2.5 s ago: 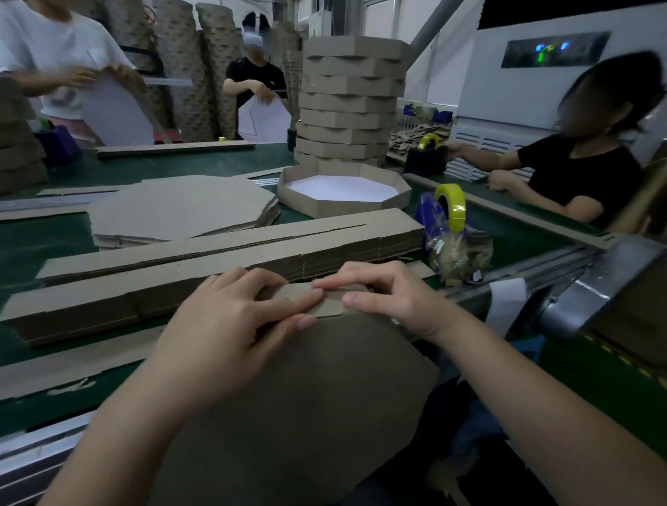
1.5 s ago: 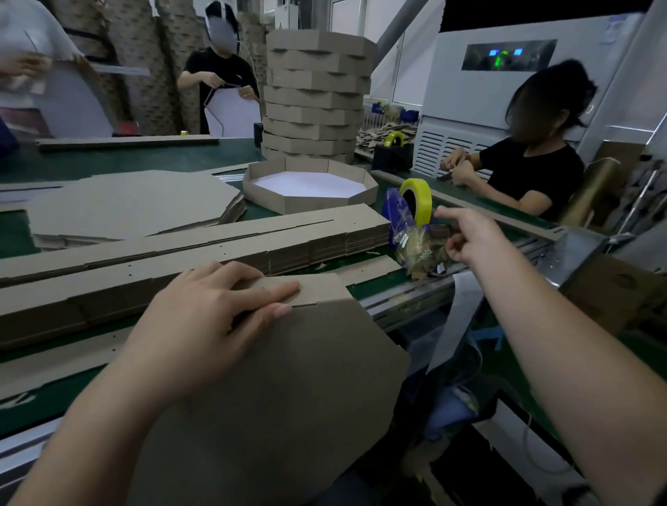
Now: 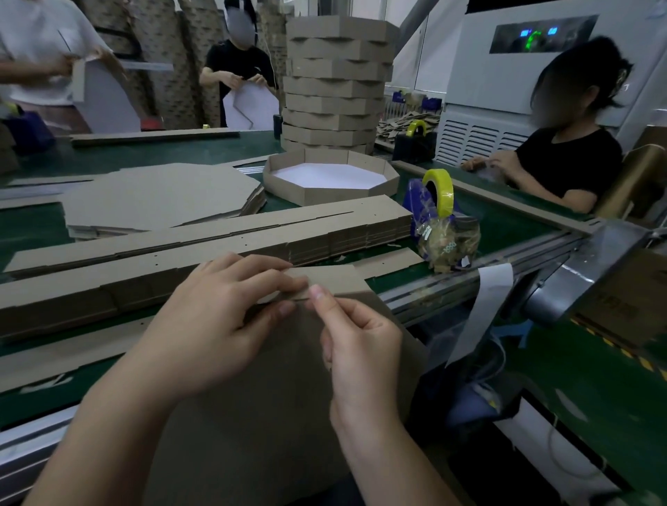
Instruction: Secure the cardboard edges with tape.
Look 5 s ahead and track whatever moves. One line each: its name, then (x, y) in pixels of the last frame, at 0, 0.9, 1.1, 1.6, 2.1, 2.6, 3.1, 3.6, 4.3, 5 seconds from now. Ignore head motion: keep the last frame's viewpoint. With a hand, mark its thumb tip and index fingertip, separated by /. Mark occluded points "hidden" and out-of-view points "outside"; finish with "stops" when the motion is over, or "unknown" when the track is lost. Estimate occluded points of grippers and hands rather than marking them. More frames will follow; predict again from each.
octagonal cardboard panel with rim: (276, 402) (269, 405) (268, 405) (278, 405) (295, 405) (293, 418) (292, 417) (283, 408) (286, 396) (290, 391)
piece of clear tape: (306, 292) (302, 309) (307, 315) hidden hidden hidden hidden hidden hidden hidden
left hand: (294, 304)/(306, 293) (314, 281)/(300, 298) (316, 298)/(297, 306) (296, 340)/(304, 285) (325, 340)/(329, 285) (259, 373)/(273, 293) (328, 342)/(341, 323) (310, 328)/(324, 313) (313, 316)/(326, 306) (318, 315)/(330, 302)
right hand: (311, 287)/(303, 306) (300, 320)/(294, 328) (303, 336)/(297, 357) (344, 293)/(348, 263) (359, 289)/(348, 316) (338, 314)/(328, 292) (359, 300)/(346, 299) (351, 296)/(341, 301) (459, 203)/(464, 217) (476, 227)/(480, 226)

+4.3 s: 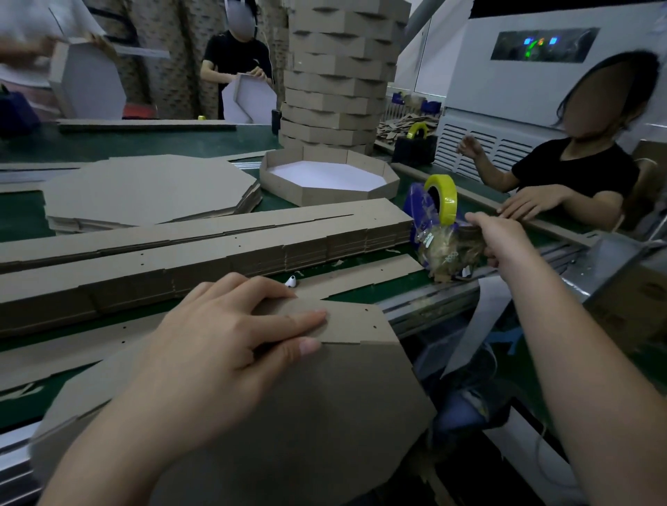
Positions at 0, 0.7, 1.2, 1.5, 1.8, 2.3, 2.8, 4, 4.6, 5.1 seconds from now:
octagonal cardboard panel with rim: (281, 423) (286, 416) (273, 428) (269, 432) (260, 434) (259, 439) (256, 447) (264, 465) (323, 452) (291, 452)
piece of clear tape: hidden hidden (479, 255) (408, 252) (325, 332) (323, 335) (324, 349) hidden hidden hidden
left hand: (315, 335)/(327, 321) (319, 333)/(331, 317) (317, 329)/(332, 309) (313, 329)/(326, 312) (311, 333)/(321, 310) (309, 342)/(322, 310) (349, 323)/(328, 326) (385, 358)/(392, 292) (336, 423)/(347, 316) (254, 422)/(275, 324)
right hand: (463, 212)/(468, 227) (481, 237)/(485, 237) (493, 255)/(489, 264) (413, 272)/(407, 275) (330, 335)/(318, 344) (335, 337)/(315, 359) (319, 368)/(297, 372) (373, 309)/(346, 302) (421, 333)/(405, 327) (369, 338)/(355, 325)

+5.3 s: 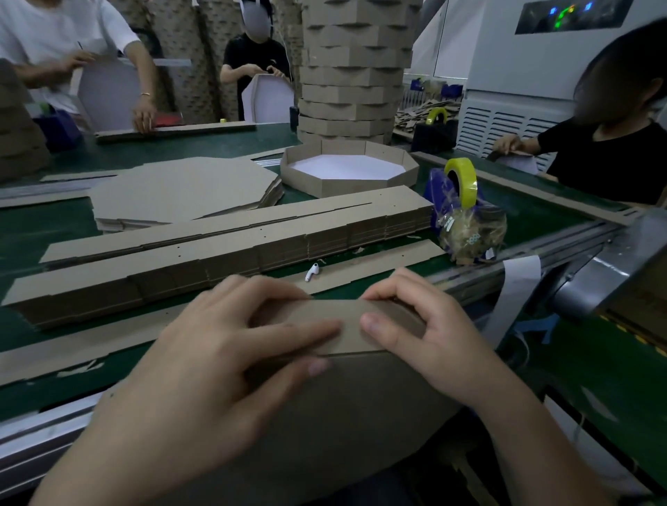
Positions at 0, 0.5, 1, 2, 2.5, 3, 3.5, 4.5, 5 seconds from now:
octagonal cardboard panel with rim: (307, 417) (311, 414) (299, 412) (312, 398) (317, 398) (306, 405) (298, 417) stops
piece of clear tape: hidden hidden hidden hidden hidden (467, 248) (366, 331) (365, 343) hidden
left hand: (324, 361)/(346, 322) (355, 343)/(366, 322) (352, 337)/(363, 319) (354, 341)/(368, 320) (356, 339)/(369, 320) (359, 336)/(365, 320) (350, 340)/(352, 332) (366, 320)/(345, 336) (332, 359)/(328, 308)
right hand: (362, 314)/(355, 305) (388, 299)/(374, 311) (411, 272)/(388, 270) (497, 204)/(499, 206) (497, 229)/(499, 237) (473, 248)/(476, 249) (369, 342)/(353, 349) (352, 368)/(351, 392) (402, 351)/(412, 309)

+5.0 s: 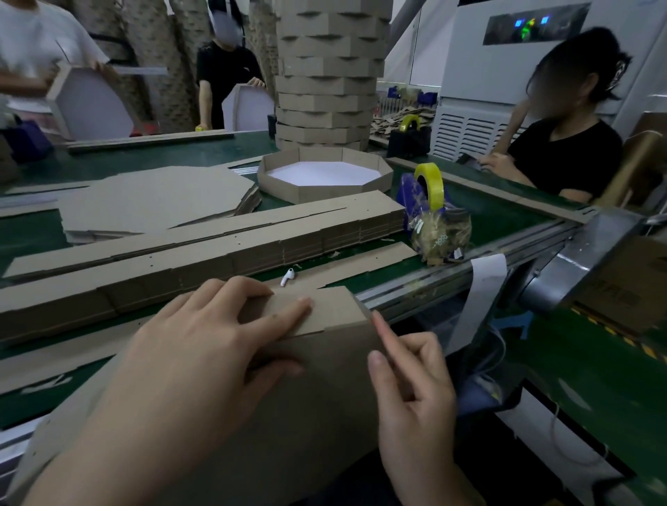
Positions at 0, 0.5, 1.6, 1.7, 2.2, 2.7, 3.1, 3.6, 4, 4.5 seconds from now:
octagonal cardboard panel with rim: (266, 417) (291, 419) (269, 409) (271, 406) (273, 402) (279, 397) (284, 396) (279, 398) (270, 407) (267, 418)
piece of clear tape: hidden hidden hidden hidden hidden hidden hidden (465, 240) (415, 231) (339, 324)
left hand: (298, 358)/(296, 310) (314, 356)/(332, 291) (317, 332)/(333, 317) (319, 333)/(334, 319) (323, 333)/(338, 318) (326, 332)/(340, 317) (330, 331)/(345, 317) (332, 333)/(342, 320) (332, 338)/(333, 334) (311, 333)/(325, 326)
right hand: (367, 348)/(376, 307) (410, 313)/(393, 313) (472, 194)/(468, 198) (466, 192)/(463, 204) (451, 196)/(454, 200) (459, 207)/(464, 209) (462, 219)/(467, 221) (474, 239)/(473, 248) (416, 242)/(418, 245) (339, 335)/(326, 346)

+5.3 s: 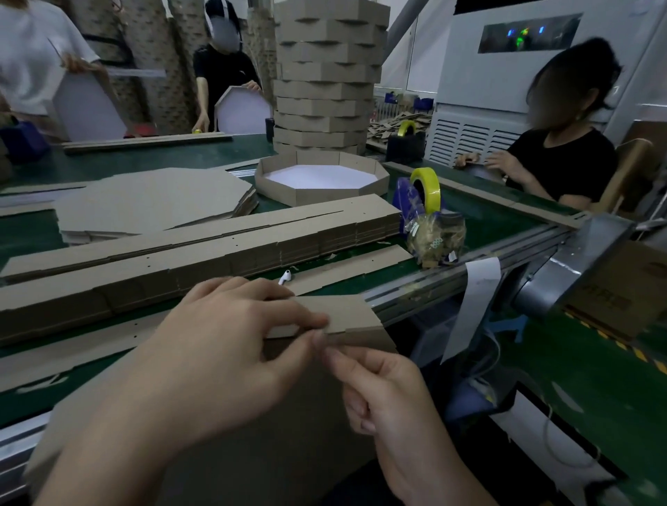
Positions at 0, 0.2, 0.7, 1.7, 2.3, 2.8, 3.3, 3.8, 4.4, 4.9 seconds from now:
octagonal cardboard panel with rim: (255, 423) (251, 429) (220, 445) (73, 463) (33, 468) outside outside outside (271, 476) (264, 451)
long creased cardboard strip: (203, 227) (203, 227) (203, 227) (235, 225) (230, 212) (209, 142) (425, 85) (520, 250) (407, 274) (391, 292)
left hand: (325, 332)/(338, 320) (342, 325)/(318, 331) (289, 344)/(272, 332) (55, 384)/(58, 334) (30, 373)/outside outside unknown
right hand: (320, 360)/(303, 366) (316, 367)/(305, 373) (341, 345)/(315, 350) (124, 249)/(144, 229) (128, 229)/(119, 198) (37, 190)/(42, 104) unknown

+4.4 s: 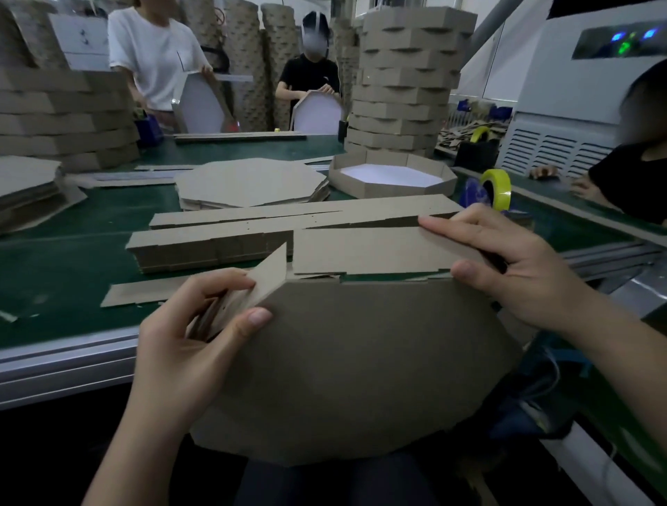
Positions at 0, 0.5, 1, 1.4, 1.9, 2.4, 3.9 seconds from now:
octagonal cardboard panel with rim: (354, 365) (345, 357) (346, 352) (345, 350) (337, 348) (332, 352) (352, 350)
long creased cardboard strip: (474, 245) (451, 262) (441, 257) (442, 256) (435, 262) (447, 278) (456, 282)
left hand: (261, 309)/(252, 285) (256, 311)/(253, 284) (260, 309)/(256, 283) (253, 309)/(250, 282) (285, 289)/(299, 251) (355, 281)/(370, 262) (362, 276)/(379, 260)
right hand: (454, 257)/(426, 215) (420, 270)/(398, 228) (413, 266)/(390, 226) (415, 263)/(393, 227) (399, 272)/(380, 233) (404, 253)/(375, 232) (518, 199)/(527, 215)

